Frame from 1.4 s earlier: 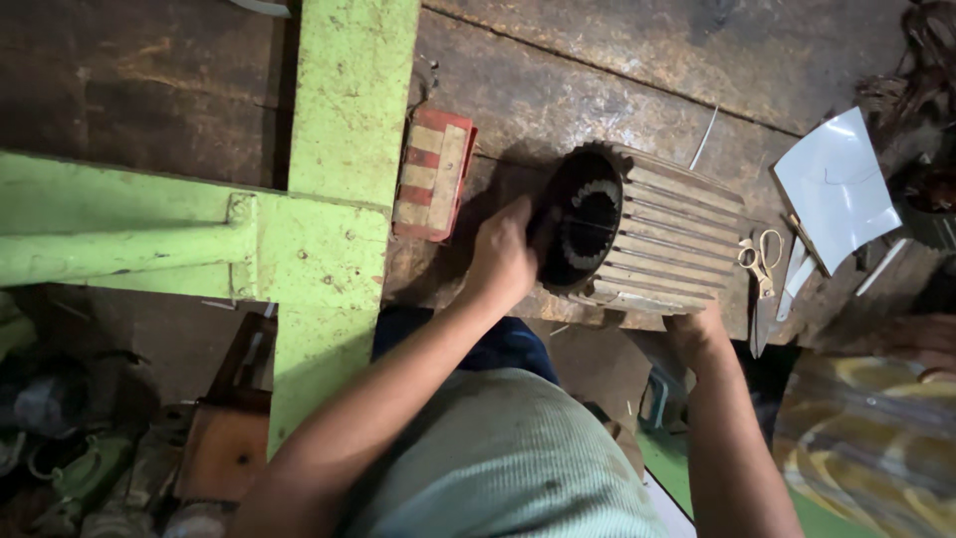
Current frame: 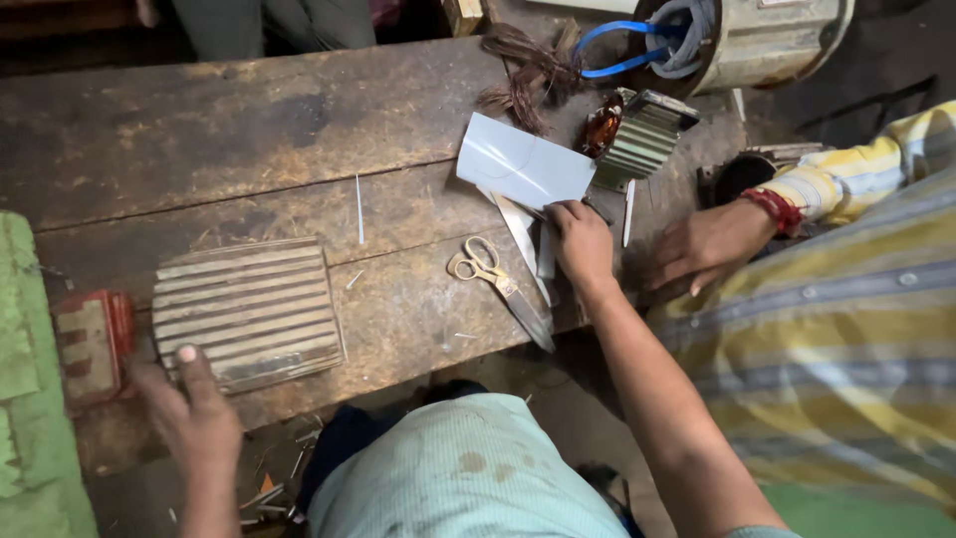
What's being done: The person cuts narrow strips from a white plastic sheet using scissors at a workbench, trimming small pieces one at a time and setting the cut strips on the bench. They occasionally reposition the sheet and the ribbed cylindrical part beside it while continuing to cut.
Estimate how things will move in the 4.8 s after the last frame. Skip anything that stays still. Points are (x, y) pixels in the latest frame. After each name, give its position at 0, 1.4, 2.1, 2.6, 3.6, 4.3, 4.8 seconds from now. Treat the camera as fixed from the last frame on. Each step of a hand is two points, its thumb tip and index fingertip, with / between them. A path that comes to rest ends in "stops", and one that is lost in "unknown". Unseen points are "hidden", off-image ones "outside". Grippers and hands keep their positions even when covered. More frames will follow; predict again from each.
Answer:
brass-handled scissors: (502, 285) (497, 264) (502, 282) (485, 318) (505, 361) (506, 358) (494, 353)
short white plastic strip: hidden (436, 264) (409, 347) (390, 339) (442, 243) (451, 238) (436, 240)
steel ruler: (521, 242) (456, 250) (591, 406) stops
left hand: (187, 349)/(141, 345) (446, 332)/(425, 290) (396, 373)/(394, 350) (414, 353)/(365, 310) (464, 311)/(401, 245) (478, 309)/(418, 240) (417, 235)/(407, 229)
right hand: (553, 224)/(552, 206) (500, 275)/(504, 243) (518, 307)/(506, 287) (488, 341)/(489, 350) (526, 451)/(509, 414) (508, 439)/(518, 411) (504, 432)/(517, 408)

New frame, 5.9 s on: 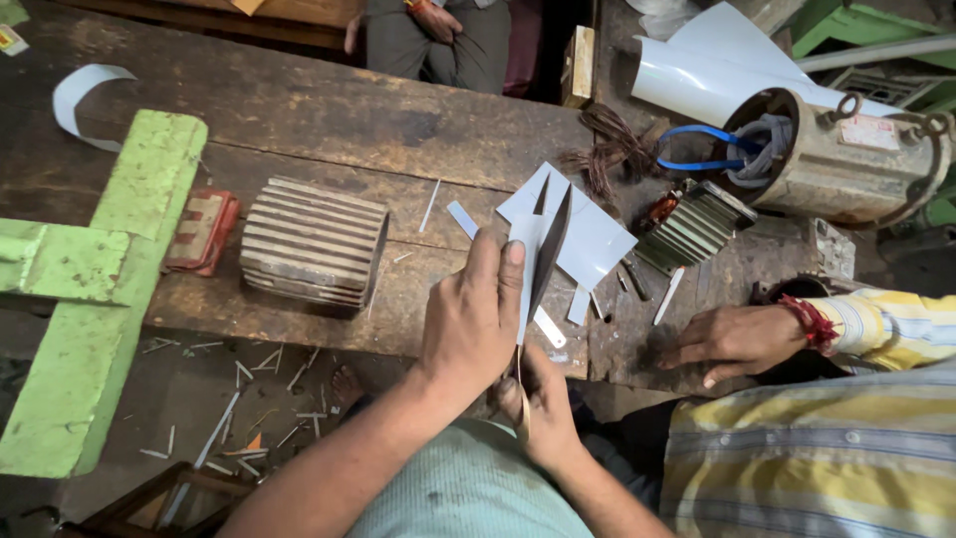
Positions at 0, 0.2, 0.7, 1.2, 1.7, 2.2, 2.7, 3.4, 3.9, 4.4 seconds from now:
short white plastic strip: (526, 269) (505, 261) (488, 333) (478, 345) (479, 353) (439, 366) (421, 378) (401, 386) (396, 374) (419, 357)
left hand: (510, 245)/(503, 250) (496, 241)/(486, 255) (480, 328)/(481, 312) (468, 345)/(465, 335) (471, 342)/(468, 331) (438, 341)/(439, 339) (421, 365)/(424, 354) (406, 371)/(410, 346) (408, 356)/(412, 348) (417, 354)/(419, 349)
right hand: (494, 389)/(494, 381) (487, 377)/(495, 382) (550, 333)/(553, 315) (489, 357)/(495, 345) (490, 347)/(497, 342) (459, 357)/(463, 344) (429, 375)/(440, 367) (422, 362)/(434, 353) (408, 375)/(421, 364) (430, 363)/(434, 352)

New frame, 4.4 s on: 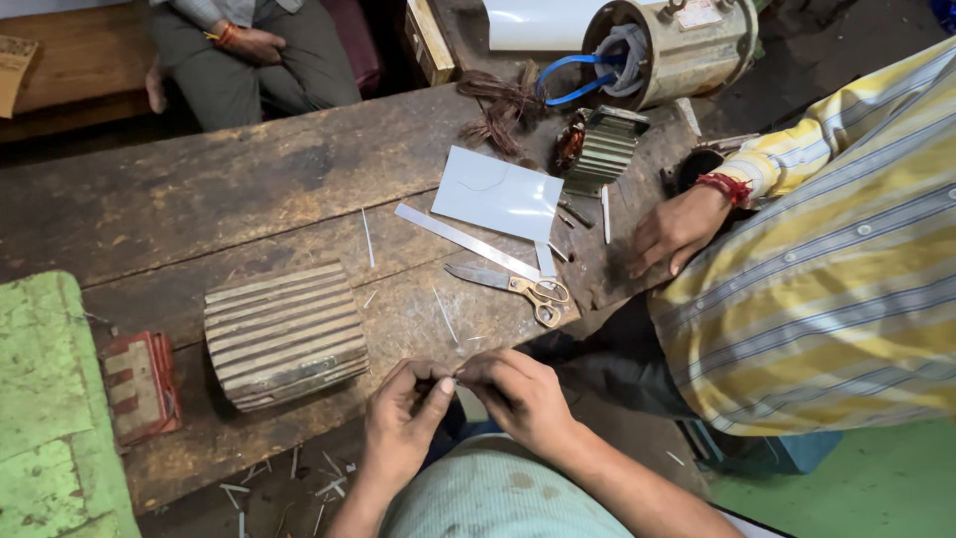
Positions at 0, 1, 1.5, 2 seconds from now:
brass-handled scissors: (515, 284) (512, 296) (465, 333) (479, 301)
short white plastic strip: (454, 383) (415, 327) (419, 322) (421, 310)
steel ruler: (474, 245) (476, 233) (491, 229) (491, 229)
left hand: (448, 381)/(445, 375) (443, 371)/(441, 342) (450, 359)/(447, 334) (451, 354)/(450, 326)
right hand: (470, 383)/(470, 372) (532, 329)/(520, 307) (477, 322)/(471, 304) (462, 302)/(459, 288)

